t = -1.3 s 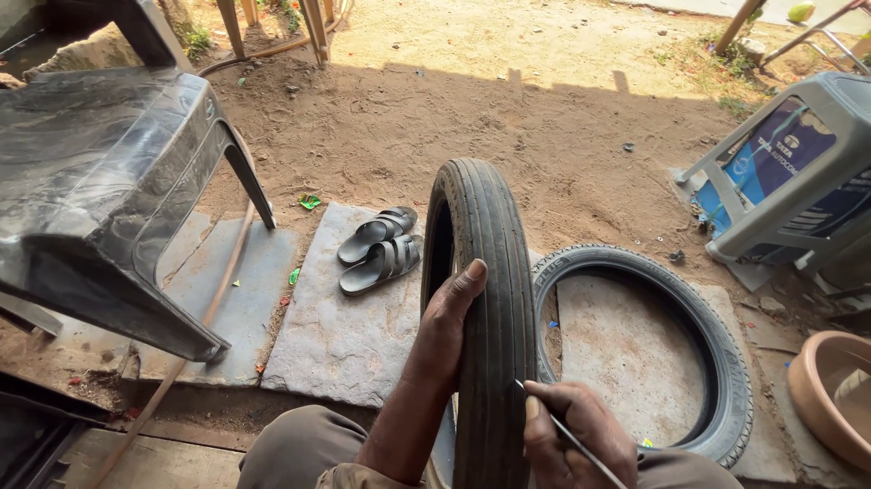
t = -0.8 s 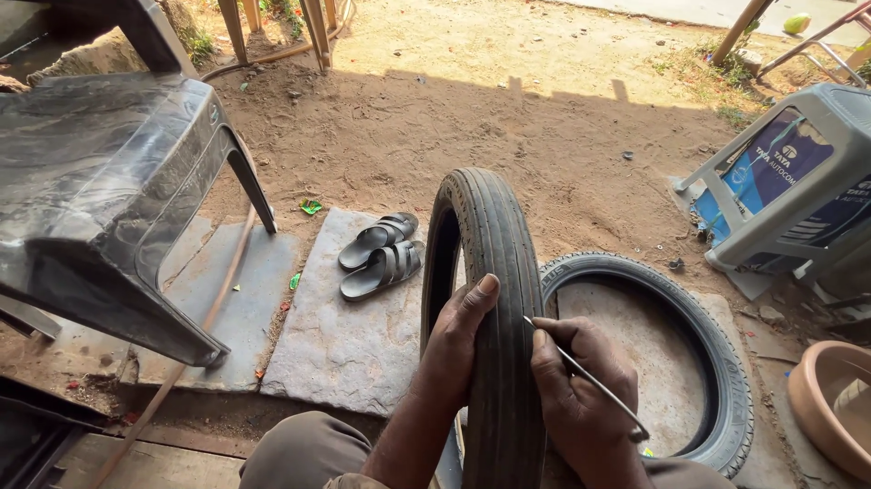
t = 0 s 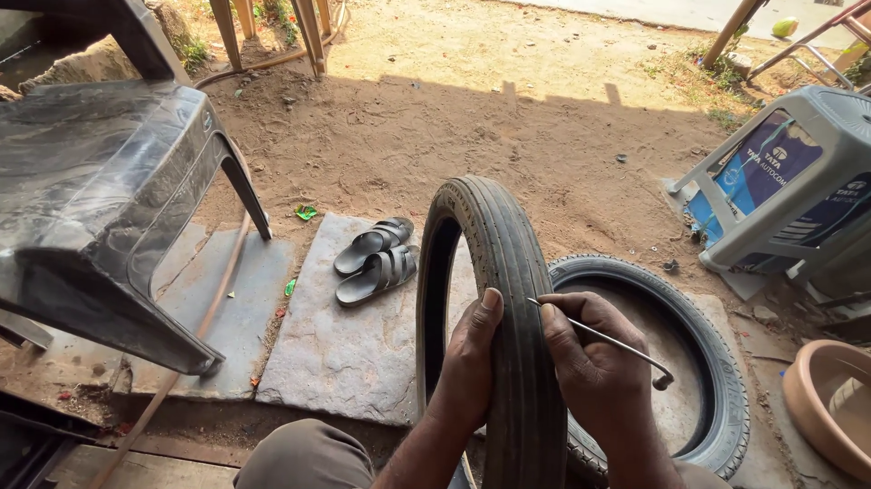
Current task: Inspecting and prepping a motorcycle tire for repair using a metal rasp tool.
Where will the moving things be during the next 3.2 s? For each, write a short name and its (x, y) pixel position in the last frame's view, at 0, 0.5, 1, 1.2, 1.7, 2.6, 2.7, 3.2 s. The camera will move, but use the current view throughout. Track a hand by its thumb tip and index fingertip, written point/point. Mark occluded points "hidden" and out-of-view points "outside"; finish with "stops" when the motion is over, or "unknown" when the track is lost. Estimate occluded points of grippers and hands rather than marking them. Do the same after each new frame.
thin metal rasp tool with hooked end: (603, 338) (584, 381) (604, 363) (600, 355) (609, 432) (601, 440) (609, 414) (588, 369)
right hand: (546, 311)/(538, 304) (540, 339)/(543, 331) (553, 330)/(548, 320) (547, 322)/(543, 314) (553, 386)/(550, 373) (551, 395)/(549, 381) (557, 368)/(555, 355) (537, 332)/(535, 320)

